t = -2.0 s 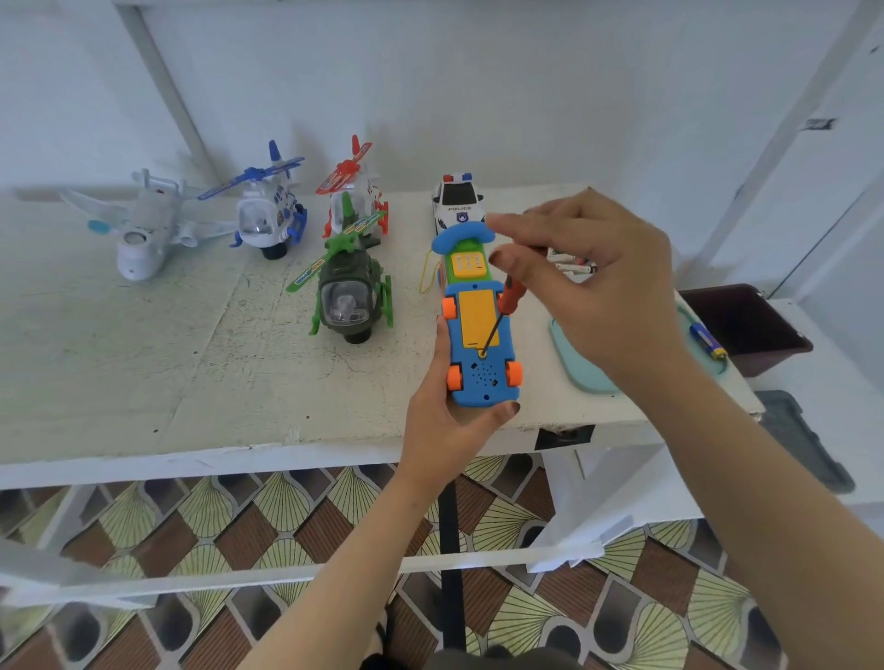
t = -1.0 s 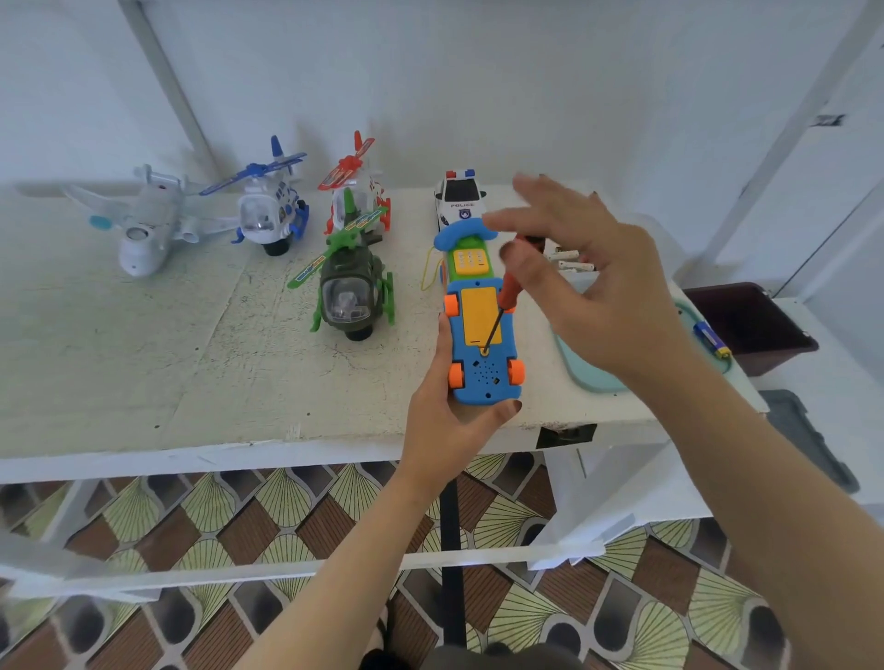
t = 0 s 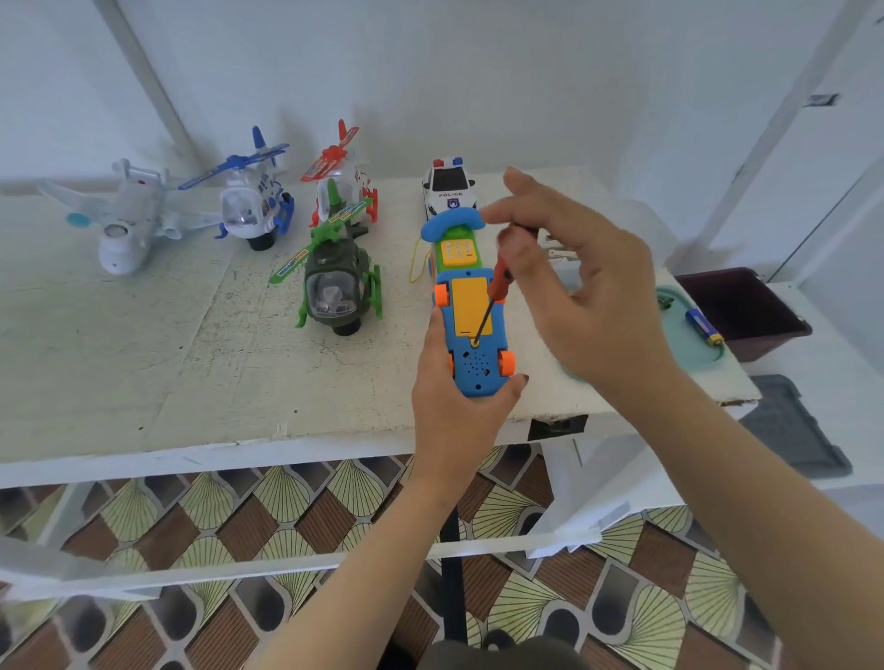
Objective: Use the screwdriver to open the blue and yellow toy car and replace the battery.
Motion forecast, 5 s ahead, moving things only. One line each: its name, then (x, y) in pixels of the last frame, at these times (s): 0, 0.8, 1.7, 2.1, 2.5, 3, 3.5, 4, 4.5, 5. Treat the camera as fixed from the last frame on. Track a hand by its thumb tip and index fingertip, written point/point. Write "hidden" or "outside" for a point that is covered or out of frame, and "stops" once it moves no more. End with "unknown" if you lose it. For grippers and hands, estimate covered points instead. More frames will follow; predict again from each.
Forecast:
blue and yellow toy car: (472, 334) (470, 334) (471, 334) (471, 333) (470, 333) (468, 332) (478, 336) (491, 336) (488, 340) (469, 343)
red-handled screwdriver: (499, 283) (500, 284) (502, 288) (518, 282) (538, 289) (573, 339) (596, 362) (600, 376) (574, 391) (546, 394)
yellow battery cover: (471, 307) (466, 307) (469, 307) (469, 307) (465, 307) (471, 304) (490, 310) (504, 314) (487, 312) (469, 310)
left hand: (522, 376)/(452, 304) (511, 376)/(443, 303) (513, 376)/(445, 303) (510, 377)/(440, 306) (524, 375)/(442, 307) (496, 369)/(441, 322) (502, 376)/(457, 322) (512, 374)/(475, 314) (509, 385)/(480, 317) (499, 381)/(451, 306)
right hand: (506, 227)/(483, 220) (503, 228)/(490, 198) (503, 239)/(500, 206) (500, 261)/(511, 206) (546, 255)/(552, 206) (590, 345)/(582, 343) (593, 363)/(594, 372) (598, 372)/(600, 387) (569, 390)/(563, 408) (541, 396)/(539, 412)

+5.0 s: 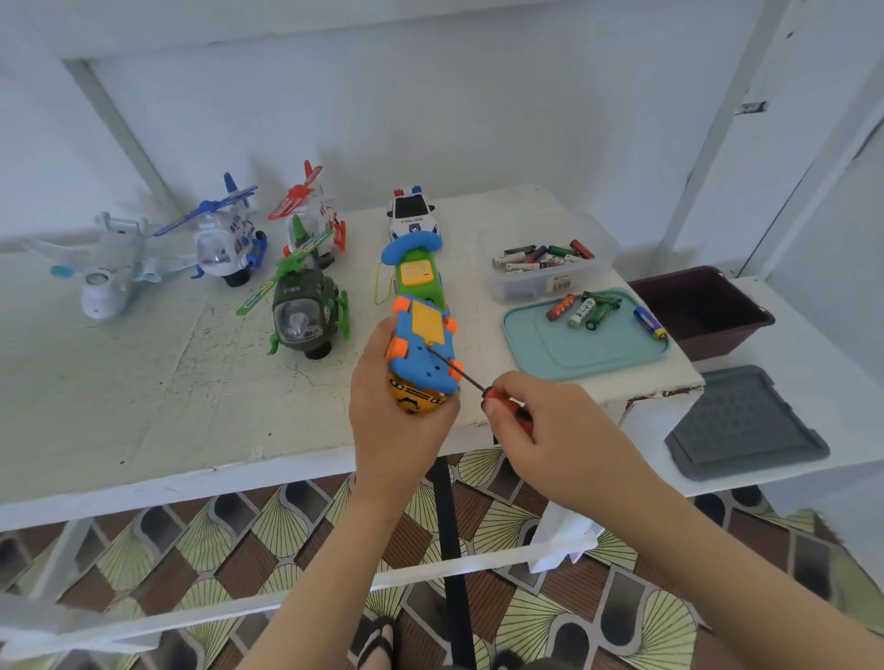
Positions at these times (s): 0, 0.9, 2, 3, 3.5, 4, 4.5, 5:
blue and yellow toy car: (421, 354) (419, 356) (443, 351) (475, 235) (489, 195) (498, 188) (502, 195) (510, 195)
red-handled screwdriver: (489, 394) (485, 396) (515, 391) (561, 220) (577, 187) (585, 187) (591, 201) (597, 208)
yellow battery cover: (428, 325) (425, 330) (473, 335) stops
white battery with black print: hidden hidden hidden (499, 206) (513, 177) (519, 182) (522, 191) (529, 194)
white battery with black print: hidden hidden hidden (486, 198) (502, 167) (513, 172) (518, 181) (525, 186)
left hand: (454, 388)/(400, 322) (455, 396)/(409, 339) (484, 380)/(466, 317) (497, 278)/(466, 205) (458, 195)/(468, 186) (481, 191)/(461, 162) (491, 207)/(460, 182) (494, 215)/(475, 178)
right hand: (483, 396)/(485, 411) (476, 394)/(489, 421) (514, 380)/(507, 411) (519, 226)/(506, 226) (530, 194)/(557, 206) (592, 185)/(580, 213) (592, 194)/(593, 224) (599, 201)/(606, 233)

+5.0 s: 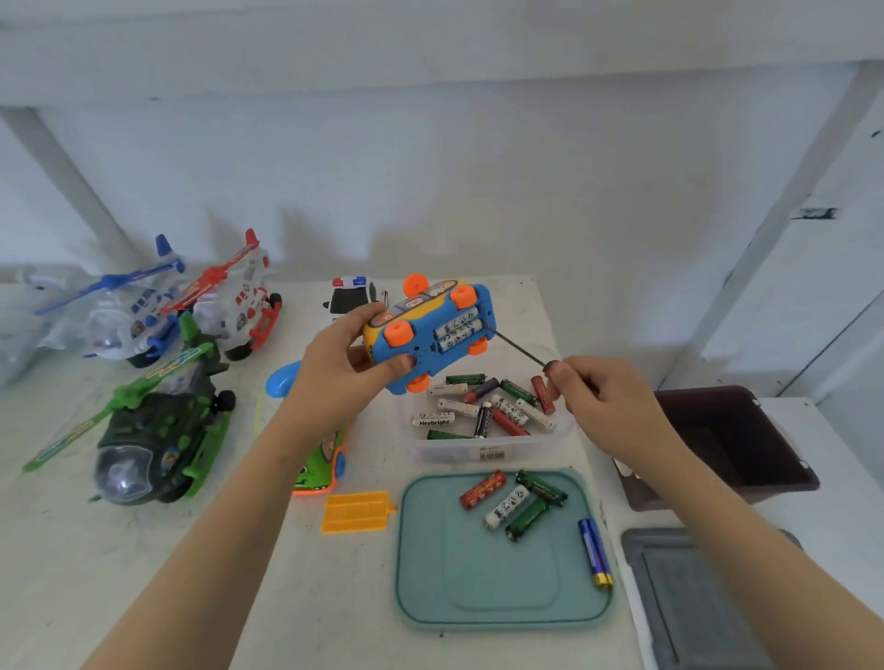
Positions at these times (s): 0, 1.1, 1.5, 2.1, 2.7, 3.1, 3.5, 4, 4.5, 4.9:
blue and yellow toy car: (434, 333) (433, 339) (443, 332) (430, 321) (434, 332) (432, 337) (434, 339) (424, 350) (431, 342) (432, 345)
red-handled screwdriver: (550, 367) (556, 371) (539, 380) (488, 380) (540, 371) (541, 363) (544, 366) (561, 399) (543, 356) (537, 355)
white battery with black print: (460, 334) (460, 342) (468, 331) (455, 313) (457, 329) (456, 334) (458, 336) (452, 395) hidden hidden
white battery with black print: (456, 323) (456, 330) (464, 319) (450, 302) (452, 318) (451, 324) (454, 324) (447, 344) (450, 324) (451, 326)
left hand: (406, 360)/(391, 306) (403, 356)/(397, 302) (417, 346)/(424, 298) (419, 336)/(401, 288) (416, 351)/(407, 302) (403, 360)/(399, 309) (403, 363)/(403, 308) (415, 371)/(409, 312) (402, 358)/(401, 311) (399, 361)/(398, 308)
right hand: (552, 359)/(558, 402) (558, 365)/(560, 404) (537, 375)/(544, 406) (487, 381)/(493, 411) (543, 365)/(536, 397) (543, 353)/(536, 388) (543, 353)/(542, 401) (554, 386)/(572, 418) (544, 347)/(537, 382) (538, 346)/(530, 384)

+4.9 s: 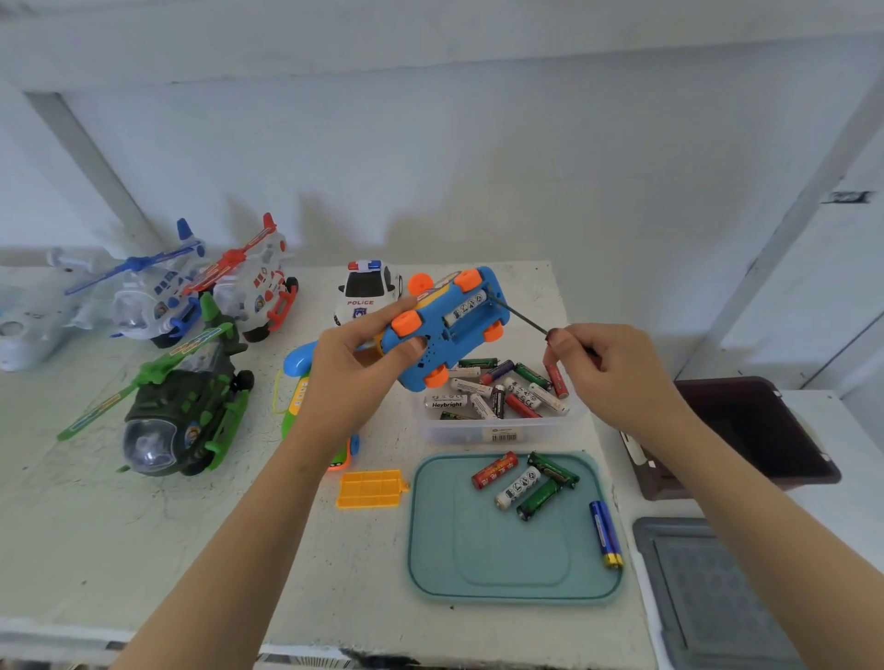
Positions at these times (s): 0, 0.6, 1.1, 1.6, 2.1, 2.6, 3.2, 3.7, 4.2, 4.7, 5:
blue and yellow toy car: (446, 326) (449, 330) (451, 325) (438, 312) (433, 307) (396, 314) (345, 428) (321, 554) (326, 538) (324, 539) (316, 546)
red-handled screwdriver: (551, 336) (554, 368) (531, 364) (491, 384) (509, 450) (473, 512) (394, 582) stops
red-orange battery: (495, 470) (495, 470) (495, 470) (495, 470) (495, 470) (495, 470) (495, 470) (495, 470) (468, 467) (438, 463) (418, 461)
left hand: (413, 342)/(413, 288) (424, 346)/(426, 295) (425, 341)/(425, 293) (443, 337)/(429, 289) (430, 344)/(425, 288) (359, 355)/(351, 327) (311, 501)/(339, 426) (305, 654)/(316, 531) (333, 613)/(300, 525) (331, 608)/(300, 513) (328, 598)/(274, 492)
right hand: (552, 328)/(544, 367) (557, 357)/(556, 395) (528, 356)/(528, 392) (493, 377)/(483, 418) (496, 422)/(485, 455) (447, 492)/(477, 502) (362, 445)/(368, 393) (349, 542)/(325, 509) (476, 467)/(459, 447) (465, 468)/(472, 457) (412, 455)/(396, 462)

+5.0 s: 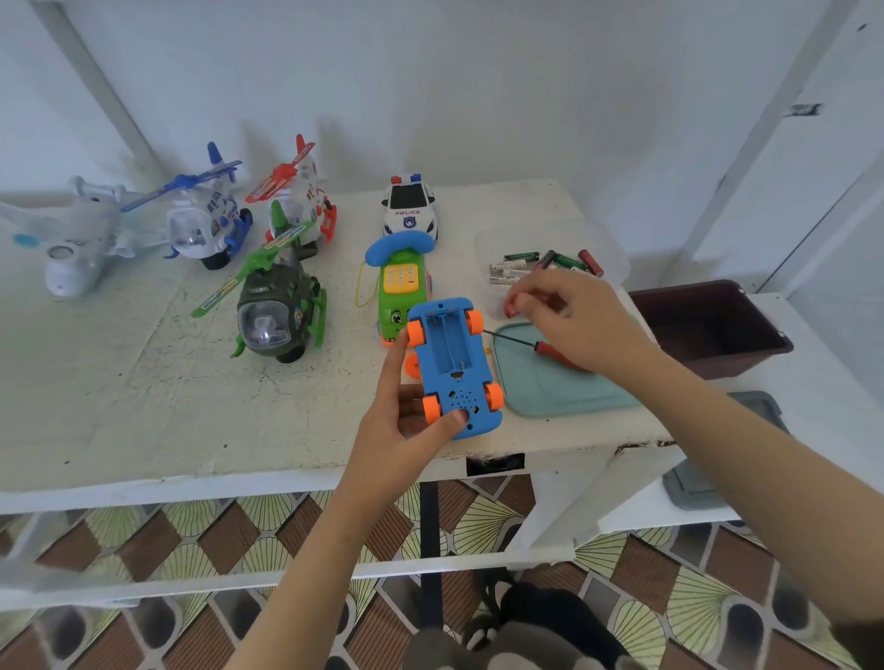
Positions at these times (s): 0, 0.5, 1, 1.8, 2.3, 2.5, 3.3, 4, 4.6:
red-orange battery: (517, 305) (473, 313) (457, 317) (454, 339) stops
white battery with black print: (583, 334) (583, 334) (583, 334) (583, 334) (578, 334) (576, 335) (441, 338) (433, 338) (433, 338)
left hand: (466, 407)/(415, 329) (464, 398)/(407, 308) (466, 394)/(414, 309) (464, 397)/(417, 312) (460, 401)/(415, 315) stops
right hand: (516, 297)/(504, 303) (458, 317)/(473, 281) (455, 316)/(458, 293) (452, 327)/(451, 318) (574, 321)/(548, 314) (582, 330)/(553, 334) (451, 338)/(444, 328) (431, 359)/(458, 279) (438, 360)/(453, 297)

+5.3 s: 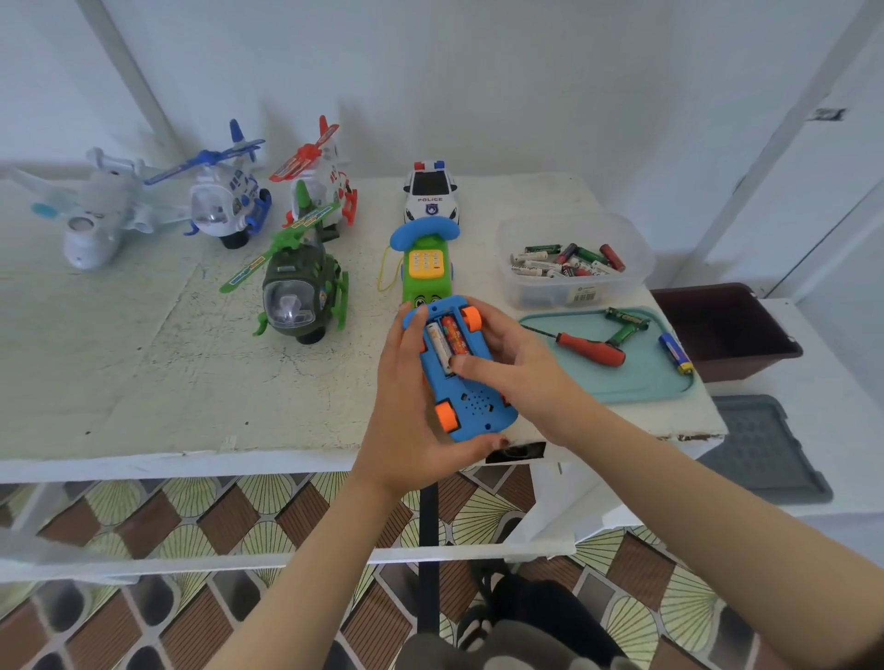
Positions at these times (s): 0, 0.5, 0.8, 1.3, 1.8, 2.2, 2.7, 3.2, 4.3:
blue and yellow toy car: (460, 367) (437, 373) (421, 373) (421, 371) (424, 369) (433, 360) stops
yellow battery cover: hidden (475, 342) (468, 342) (475, 335) (480, 328) (455, 296) (429, 333) stops
red-orange battery: (454, 336) (427, 345) (411, 348) (410, 346) (414, 342) (427, 334) hidden hidden hidden
white battery with black print: (439, 347) (412, 355) (394, 357) (394, 355) (399, 351) (413, 343) hidden hidden hidden
left hand: (503, 419)/(429, 308) (476, 422)/(395, 320) (461, 424)/(375, 321) (459, 418)/(378, 318) (464, 414)/(379, 316) (475, 408)/(400, 310) (475, 402)/(418, 312) (470, 407)/(403, 323) (476, 406)/(420, 324)
right hand: (453, 357)/(447, 304) (479, 338)/(474, 323) (469, 341)/(464, 328) (468, 328)/(474, 330) (477, 309)/(482, 316) (464, 287)/(467, 290) (445, 315)/(453, 322) (447, 315)/(441, 324) (441, 314)/(437, 333)

